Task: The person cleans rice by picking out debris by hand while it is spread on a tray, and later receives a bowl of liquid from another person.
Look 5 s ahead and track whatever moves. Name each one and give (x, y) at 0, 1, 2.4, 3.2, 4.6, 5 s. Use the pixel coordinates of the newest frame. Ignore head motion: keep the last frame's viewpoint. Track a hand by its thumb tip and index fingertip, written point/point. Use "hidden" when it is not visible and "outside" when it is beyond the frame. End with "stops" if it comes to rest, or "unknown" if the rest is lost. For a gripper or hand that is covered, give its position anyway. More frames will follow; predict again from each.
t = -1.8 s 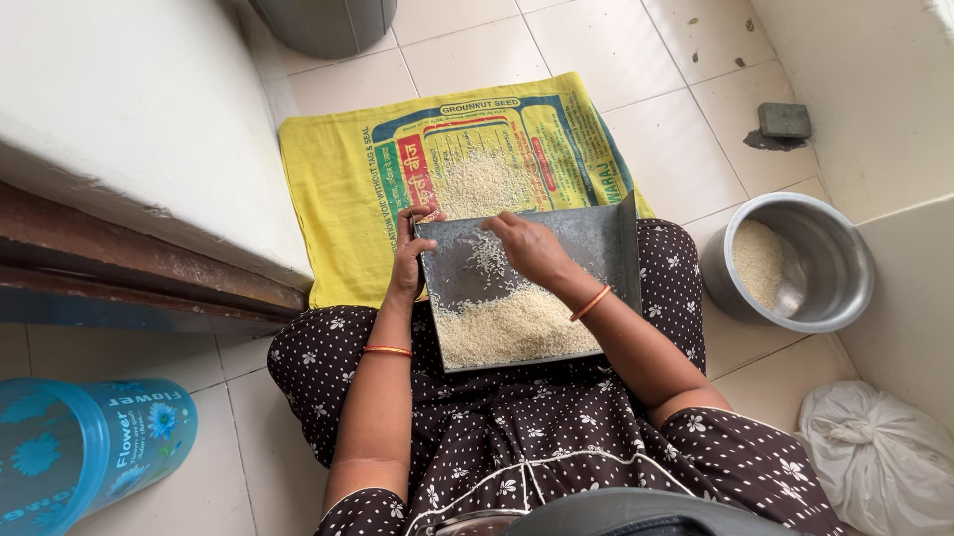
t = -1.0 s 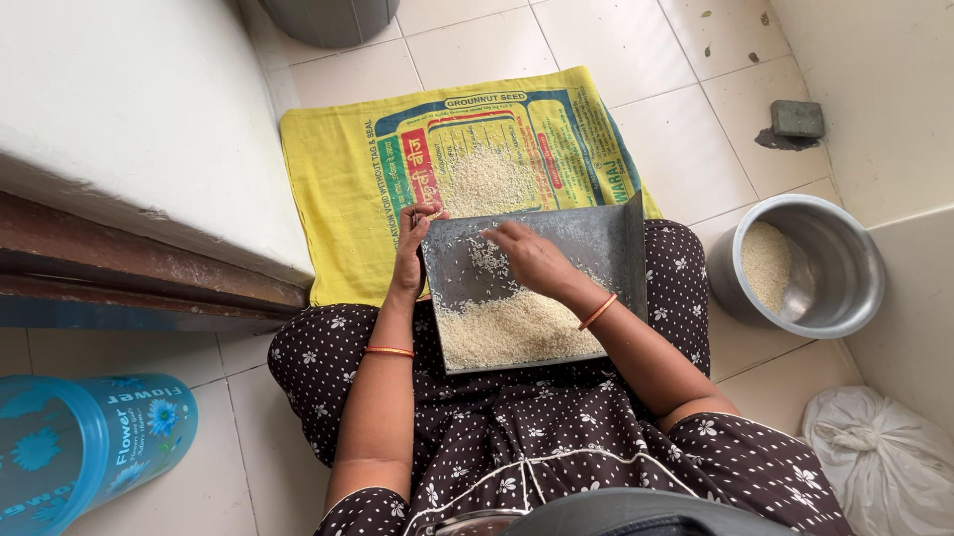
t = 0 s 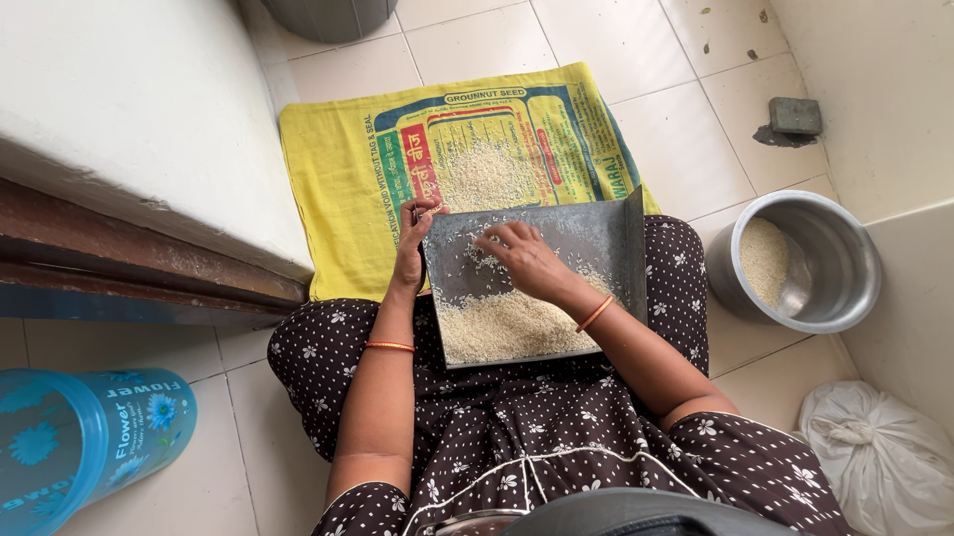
left hand: (428, 216)/(429, 203) (428, 216)/(428, 203) (429, 216)/(427, 202) (430, 248)/(428, 199) stops
right hand: (522, 252)/(477, 243) (549, 228)/(529, 219) (585, 261)/(593, 264) (559, 218)/(541, 215) (553, 226)/(518, 221) (553, 265)/(550, 277)

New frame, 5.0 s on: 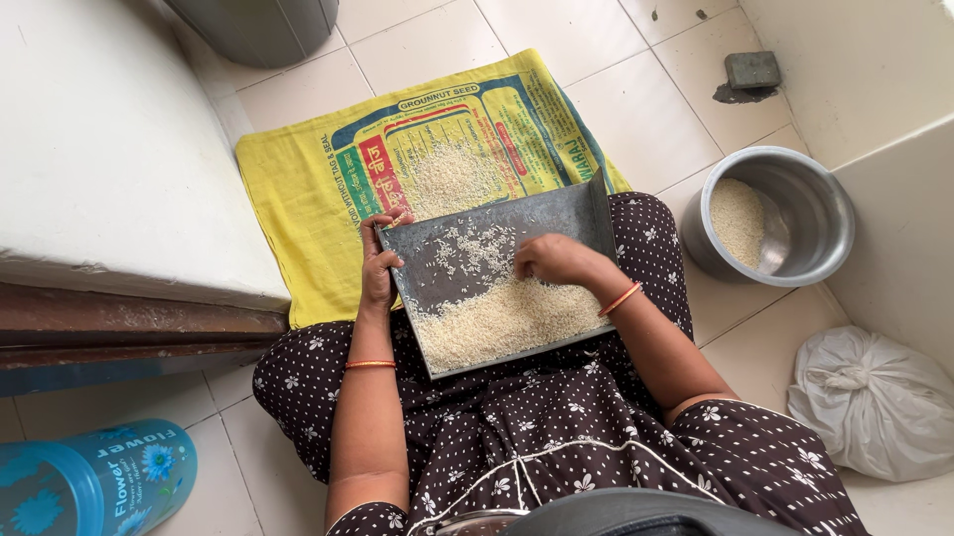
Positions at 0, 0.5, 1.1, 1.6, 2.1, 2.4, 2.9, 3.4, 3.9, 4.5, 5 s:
right hand: (524, 262)/(524, 274) (540, 227)/(518, 222) (544, 226)/(541, 218) (519, 229)/(524, 222) (521, 229)/(526, 223) (519, 231)/(526, 225) (524, 225)/(529, 222) (600, 124)/(609, 96) (534, 223)/(510, 230) (531, 228)/(506, 230) (537, 215)/(526, 216)

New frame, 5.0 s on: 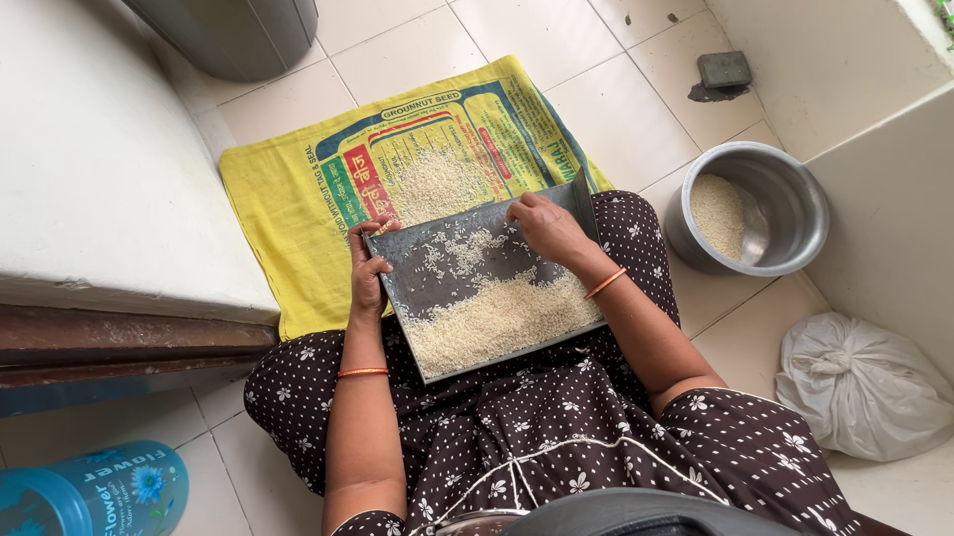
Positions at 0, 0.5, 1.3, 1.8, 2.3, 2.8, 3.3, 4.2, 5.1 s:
right hand: (522, 215)/(512, 217) (435, 286)/(426, 278) (497, 228)/(472, 231) (531, 218)/(522, 209) (498, 295)/(489, 282) (478, 250)/(463, 252) (444, 235)/(426, 231) (461, 231)/(452, 231) (450, 234)/(456, 231)

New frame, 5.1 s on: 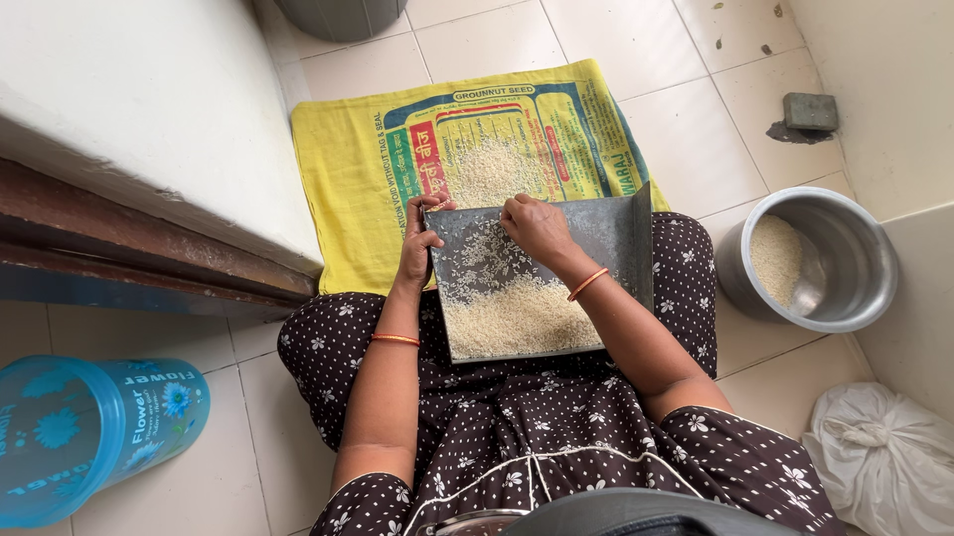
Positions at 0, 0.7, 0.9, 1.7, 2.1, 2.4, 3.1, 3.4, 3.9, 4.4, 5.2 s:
left hand: (437, 245)/(436, 199) (437, 214)/(436, 201) stops
right hand: (505, 220)/(510, 219) (621, 174)/(616, 132) (484, 272)/(470, 249) (494, 262)/(488, 262) (513, 276)/(508, 280) (528, 239)/(515, 232) (528, 236)/(529, 238) (540, 267)/(547, 265) (541, 267)/(544, 265) (533, 252)/(516, 253) (540, 237)/(532, 238)

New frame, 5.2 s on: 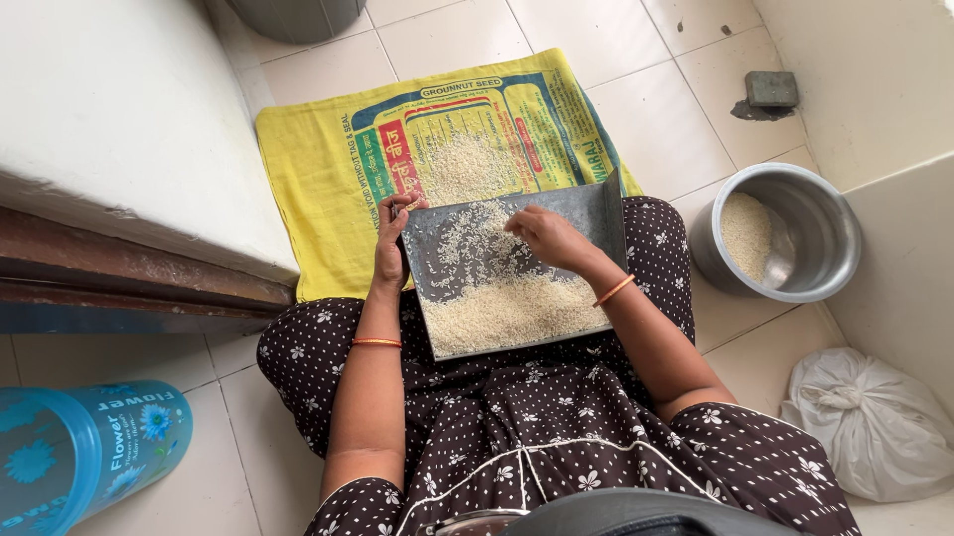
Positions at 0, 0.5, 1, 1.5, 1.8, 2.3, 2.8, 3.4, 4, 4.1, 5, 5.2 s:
right hand: (517, 230)/(510, 232) (550, 223)/(532, 215) (530, 228)/(498, 226) (560, 219)/(547, 190) (529, 232)/(527, 225) (515, 230)/(521, 231) (654, 147)/(660, 126) (542, 228)/(541, 224) (533, 219)/(543, 220) (538, 222)/(545, 225) (514, 245)/(540, 188) (502, 260)/(517, 194)

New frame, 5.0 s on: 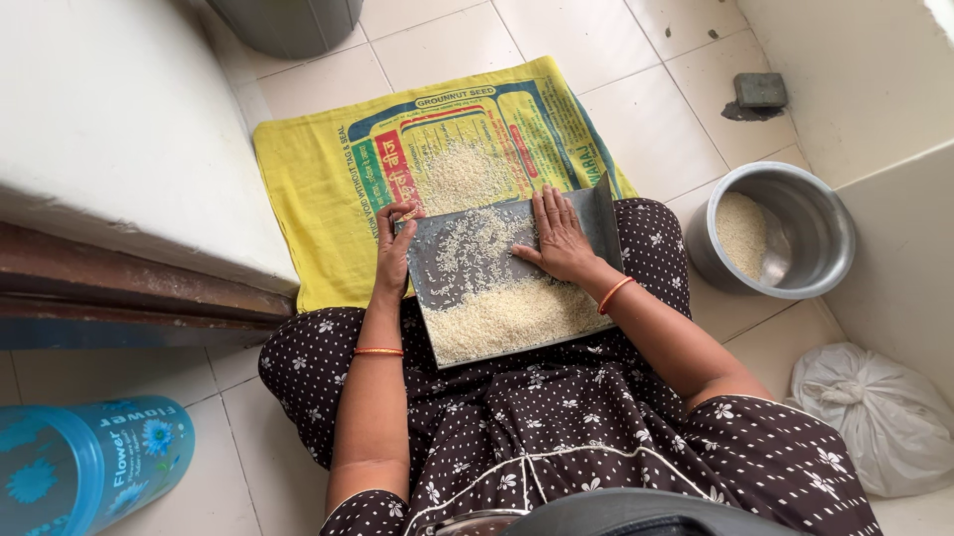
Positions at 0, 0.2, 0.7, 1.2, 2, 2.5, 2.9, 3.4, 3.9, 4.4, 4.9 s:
grey metal tray with rice: (516, 275) (513, 276) (512, 280) (516, 282) (513, 282) (497, 298) (434, 383) (325, 370) (355, 357) (343, 343) (330, 331)
left hand: (414, 224)/(405, 207) (413, 224)/(404, 206) (405, 221)/(402, 207) (398, 222)/(404, 207) (409, 238)/(399, 207) (393, 291)/(363, 261) (355, 458)/(328, 416) (313, 451)/(303, 411) (313, 443)/(307, 401) (308, 445)/(302, 403) (307, 465)/(298, 417)
right hand: (513, 249)/(538, 192) (502, 264)/(515, 198) (455, 286)/(453, 214) (415, 244)/(425, 218) (539, 161)/(537, 152) (598, 280)/(610, 253) (565, 353)/(567, 310) outside (801, 296)/(799, 268) (676, 333)/(684, 324) (688, 280)/(704, 274)

